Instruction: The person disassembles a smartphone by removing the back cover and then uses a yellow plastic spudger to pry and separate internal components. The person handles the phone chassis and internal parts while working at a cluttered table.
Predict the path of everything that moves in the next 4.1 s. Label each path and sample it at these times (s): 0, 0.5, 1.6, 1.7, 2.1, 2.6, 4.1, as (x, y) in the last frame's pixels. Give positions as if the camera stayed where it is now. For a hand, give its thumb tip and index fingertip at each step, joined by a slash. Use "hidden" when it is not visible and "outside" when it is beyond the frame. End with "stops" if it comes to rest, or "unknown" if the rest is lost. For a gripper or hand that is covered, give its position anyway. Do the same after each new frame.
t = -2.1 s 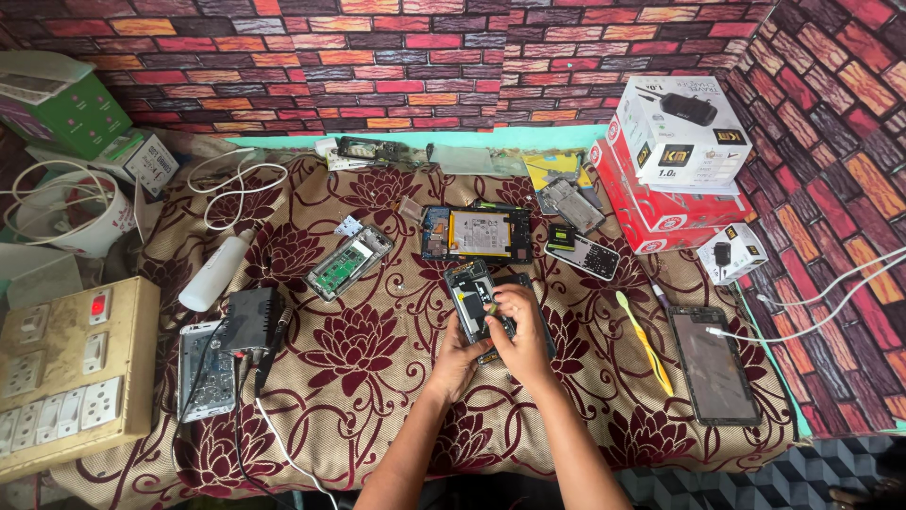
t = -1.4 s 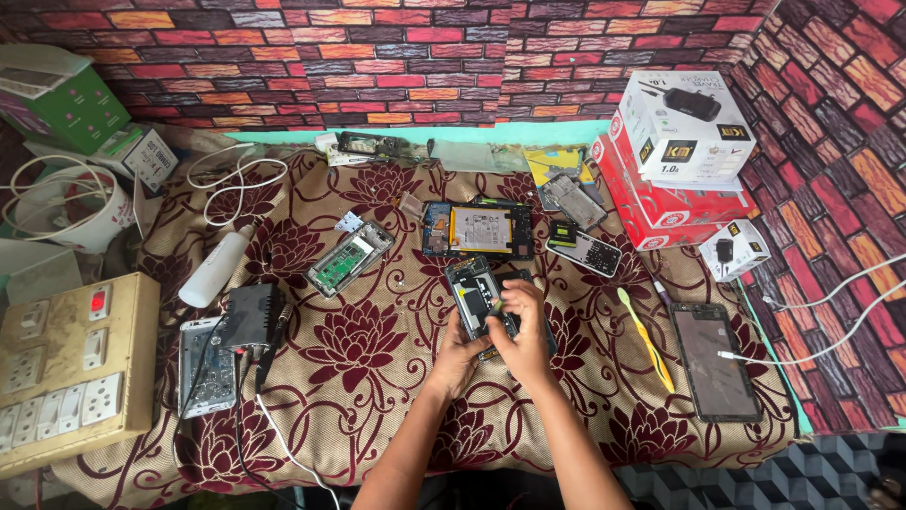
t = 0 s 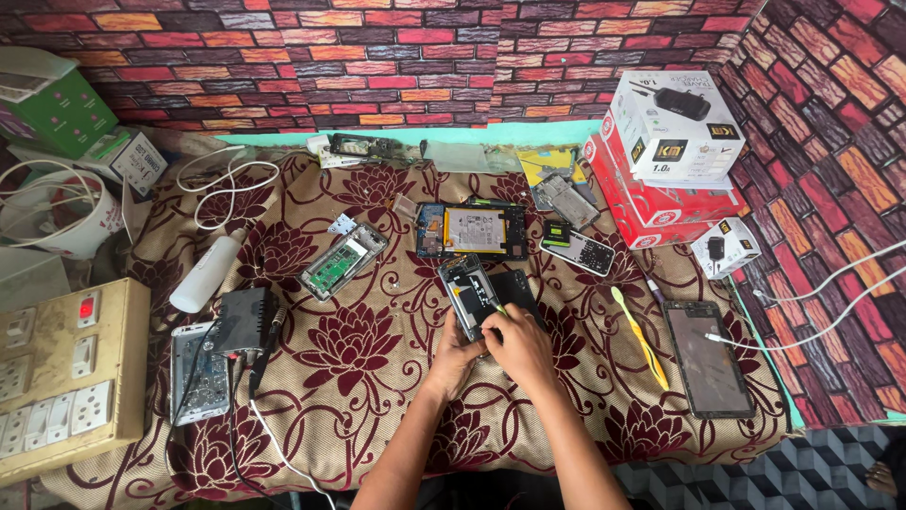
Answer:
opened smartphone chassis: (470, 296) (473, 296) (497, 310) (498, 311) (509, 308) (509, 309) (503, 313)
left hand: (490, 345)/(471, 298) (489, 348)/(471, 296) (494, 349)/(485, 302) (492, 350)/(482, 305) (495, 343)/(490, 334) (497, 342)/(495, 334) (486, 336)/(483, 335)
right hand: (487, 335)/(491, 330) (486, 331)/(492, 327) (511, 321)/(507, 317) (513, 323)/(509, 319) (520, 324)/(518, 319) (519, 325)/(518, 322) (511, 329)/(514, 326)

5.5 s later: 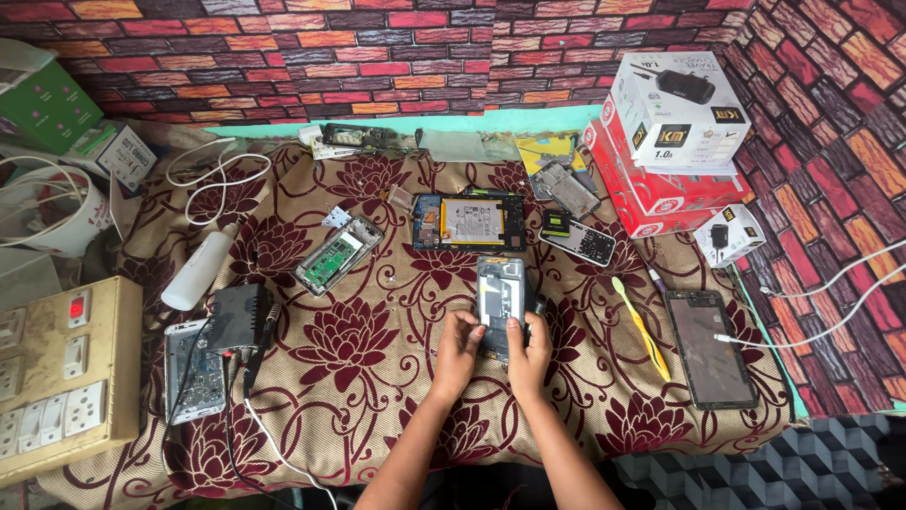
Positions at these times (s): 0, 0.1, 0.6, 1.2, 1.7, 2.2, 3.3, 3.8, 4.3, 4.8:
opened smartphone chassis: (501, 305) (504, 304) (497, 305) (490, 302) (487, 301) (486, 302) (482, 298) stops
small yellow-green screwdriver tool: hidden hidden hidden (521, 305) (520, 303) (515, 304) (500, 306) stops
right hand: (511, 322)/(513, 319) (518, 320)/(516, 316) (521, 315)/(516, 308) (515, 306)/(563, 276) (510, 307)/(561, 279) (503, 311)/(541, 281) (495, 312)/(516, 290) stops

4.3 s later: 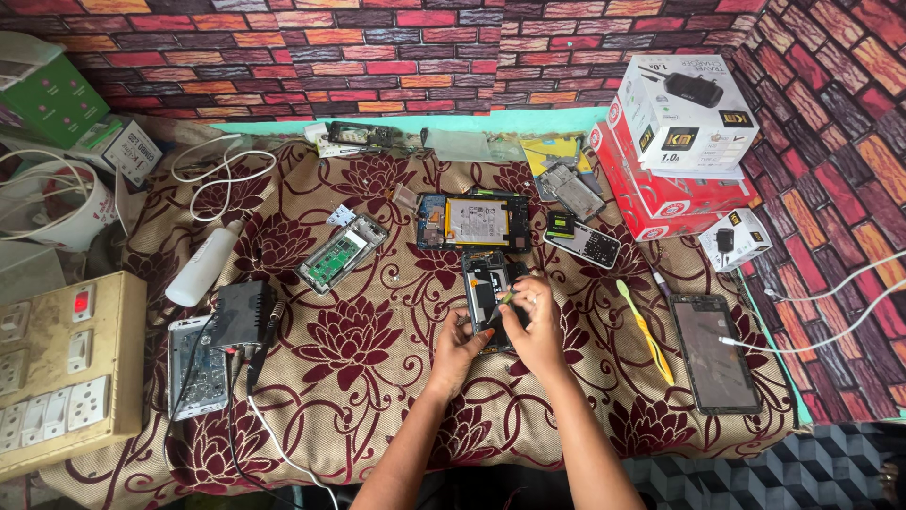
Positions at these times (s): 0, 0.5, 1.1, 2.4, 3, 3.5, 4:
opened smartphone chassis: (487, 297) (486, 296) (485, 296) (485, 295) (473, 288) (466, 277) (478, 286)
left hand: (488, 333)/(478, 313) (487, 334)/(477, 312) (485, 332)/(477, 312) (486, 332)/(477, 311) (473, 322)/(468, 305) (428, 302)/(468, 297) (468, 316)/(477, 298)
right hand: (500, 307)/(515, 284) (499, 310)/(516, 289) (504, 308)/(514, 284) (503, 308)/(517, 282) (505, 306)/(511, 299) (497, 317)/(501, 308) (492, 311)/(495, 308)

